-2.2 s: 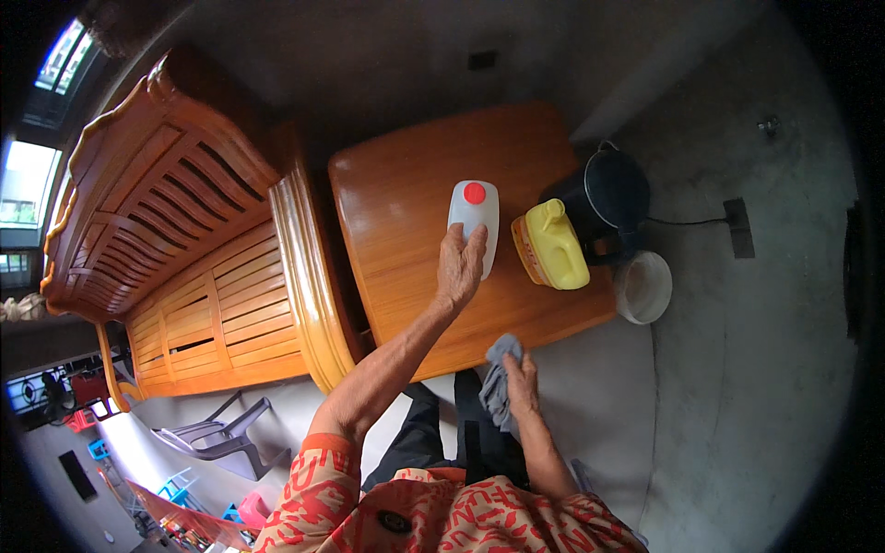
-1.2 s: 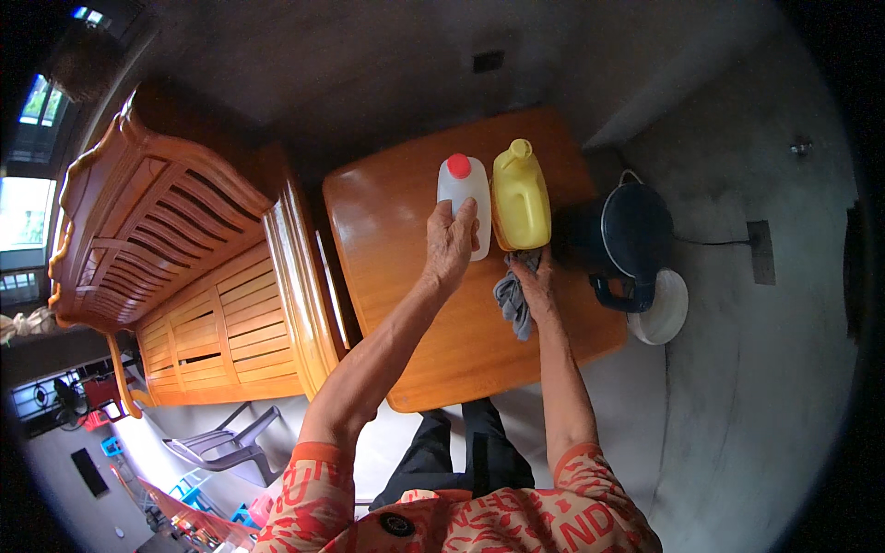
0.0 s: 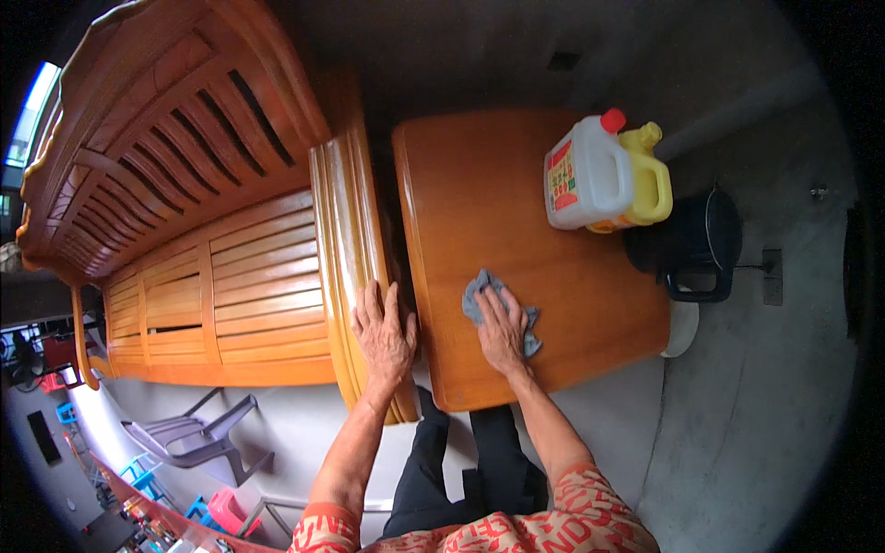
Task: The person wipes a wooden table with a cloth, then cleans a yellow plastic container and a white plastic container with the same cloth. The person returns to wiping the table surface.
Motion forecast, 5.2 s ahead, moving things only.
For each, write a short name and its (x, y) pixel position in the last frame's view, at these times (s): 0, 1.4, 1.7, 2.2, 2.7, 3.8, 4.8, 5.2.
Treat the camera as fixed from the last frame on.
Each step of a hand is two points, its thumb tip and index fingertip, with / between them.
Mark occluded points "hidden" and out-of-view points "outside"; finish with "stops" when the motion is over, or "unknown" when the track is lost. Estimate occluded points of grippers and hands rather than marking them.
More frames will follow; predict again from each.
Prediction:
gray cloth: (487, 301) (447, 278) (441, 230) (470, 135) (415, 200) (449, 245) (422, 261) (407, 201)
left hand: (410, 317)/(393, 287) (407, 324)/(402, 309) (406, 329)/(401, 313) (409, 332)/(406, 316) (407, 324)/(402, 310) (406, 326)/(403, 312) (437, 341)/(431, 337) (434, 341)/(429, 338)
right hand: (486, 325)/(480, 296) (453, 296)/(434, 277) (450, 250)/(435, 226) (458, 127)/(457, 110) (409, 223)/(398, 214) (457, 254)/(444, 235) (429, 280)/(413, 265) (410, 215)/(398, 199)

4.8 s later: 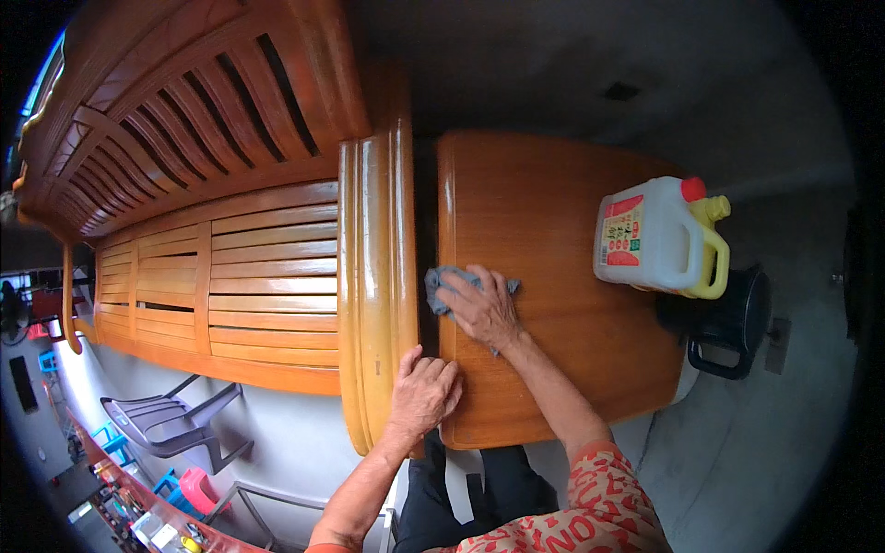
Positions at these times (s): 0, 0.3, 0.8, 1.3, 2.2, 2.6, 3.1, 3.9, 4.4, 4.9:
gray cloth: (451, 289) (445, 219) (477, 231) (474, 346) (462, 380) (549, 270) (483, 361) (496, 386) (515, 393) (547, 373)
left hand: (457, 380)/(451, 376) (453, 380)/(449, 376) (453, 373)/(450, 367) (484, 409)/(474, 384) (455, 397)/(424, 375) (462, 385)/(433, 369) (461, 391)/(436, 374) (485, 383)/(464, 370) (453, 394)/(424, 371) (400, 383)/(371, 363)
right hand: (455, 309)/(442, 293) (445, 235)/(435, 215) (434, 262)/(434, 251) (457, 361)/(448, 345) (462, 396)/(447, 392) (541, 281)/(543, 260) (480, 373)/(471, 361) (483, 396)/(486, 383) (498, 409)/(497, 399) (546, 382)/(553, 372)

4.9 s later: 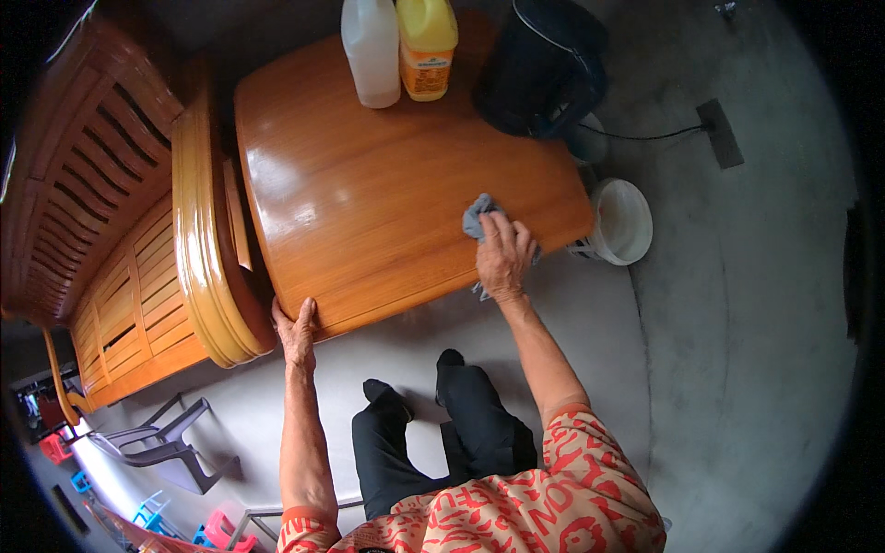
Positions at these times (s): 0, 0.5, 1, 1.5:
gray cloth: (484, 221) (578, 200) (453, 241) (338, 314)
left hand: (312, 301)/(281, 293) (317, 299)/(287, 288) (315, 294)/(295, 288) (299, 300)/(302, 291)
right hand: (490, 237)/(489, 216) (570, 211)/(585, 200) (448, 259)/(450, 238) (340, 340)/(328, 340)

